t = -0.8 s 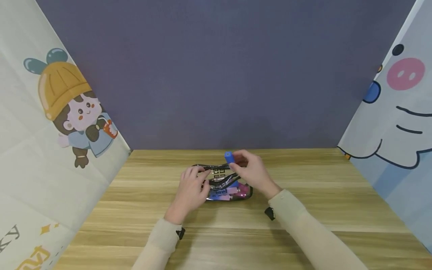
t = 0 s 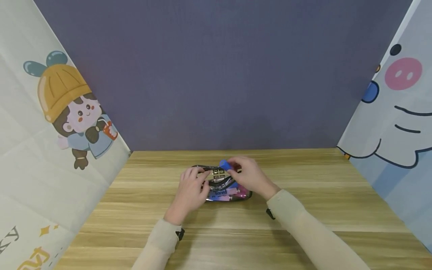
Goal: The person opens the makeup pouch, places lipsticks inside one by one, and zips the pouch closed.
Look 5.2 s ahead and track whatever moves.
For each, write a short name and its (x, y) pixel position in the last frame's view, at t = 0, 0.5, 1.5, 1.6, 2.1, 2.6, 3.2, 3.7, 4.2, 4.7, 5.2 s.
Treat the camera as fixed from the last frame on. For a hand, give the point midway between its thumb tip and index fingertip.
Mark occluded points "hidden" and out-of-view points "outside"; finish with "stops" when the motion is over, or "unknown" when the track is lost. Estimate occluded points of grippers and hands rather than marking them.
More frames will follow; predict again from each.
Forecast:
left hand: (210, 178) (210, 178) (209, 178) (209, 178) (209, 177) (209, 177) (200, 172) (189, 170) (189, 182) (191, 185) (190, 179)
right hand: (228, 169) (226, 172) (229, 169) (230, 168) (231, 167) (234, 166) (234, 166) (234, 166) (234, 166) (241, 162) (253, 171)

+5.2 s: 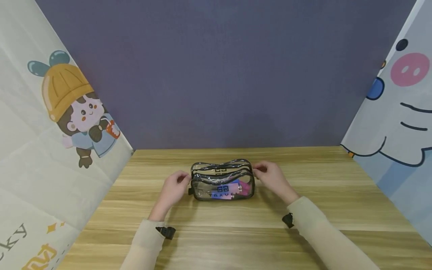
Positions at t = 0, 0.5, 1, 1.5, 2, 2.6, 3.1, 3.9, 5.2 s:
clear makeup pouch with black trim: (222, 180) (223, 180) (223, 180) (222, 180) (225, 177) (230, 169) (230, 169) (228, 173) (228, 173)
left hand: (192, 178) (196, 169) (202, 168) (209, 169) (211, 168) (217, 161) (217, 161) (214, 164) (215, 164)
right hand: (256, 169) (257, 180) (255, 187) (256, 186) (258, 179) (262, 168) (262, 167) (260, 164) (252, 158)

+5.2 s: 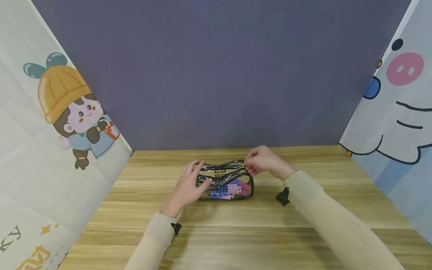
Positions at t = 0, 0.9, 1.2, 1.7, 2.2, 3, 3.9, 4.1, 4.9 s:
right hand: (247, 165) (238, 168) (236, 169) (233, 171) (228, 173) (224, 174) (232, 172) (236, 173) (238, 167)

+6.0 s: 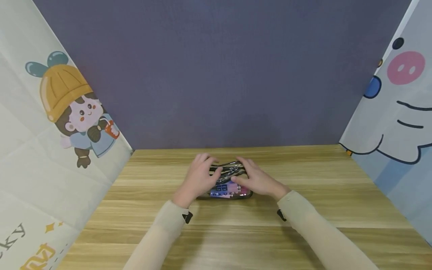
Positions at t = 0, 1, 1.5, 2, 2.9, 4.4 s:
left hand: (222, 167) (237, 171) (233, 172) (230, 170) (226, 167) (217, 167)

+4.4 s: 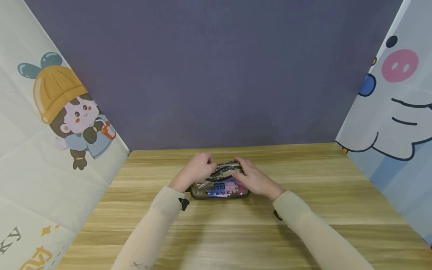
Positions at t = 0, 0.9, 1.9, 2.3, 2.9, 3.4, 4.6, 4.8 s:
left hand: (214, 167) (208, 167) (203, 166) (198, 166) (188, 165) (186, 165) (183, 166) (183, 166)

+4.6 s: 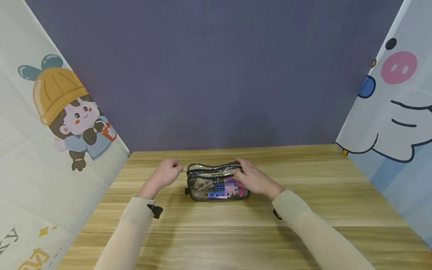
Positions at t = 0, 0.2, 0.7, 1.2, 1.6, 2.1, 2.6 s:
left hand: (179, 171) (179, 171) (177, 173) (177, 175) (178, 178) (180, 183) (182, 185)

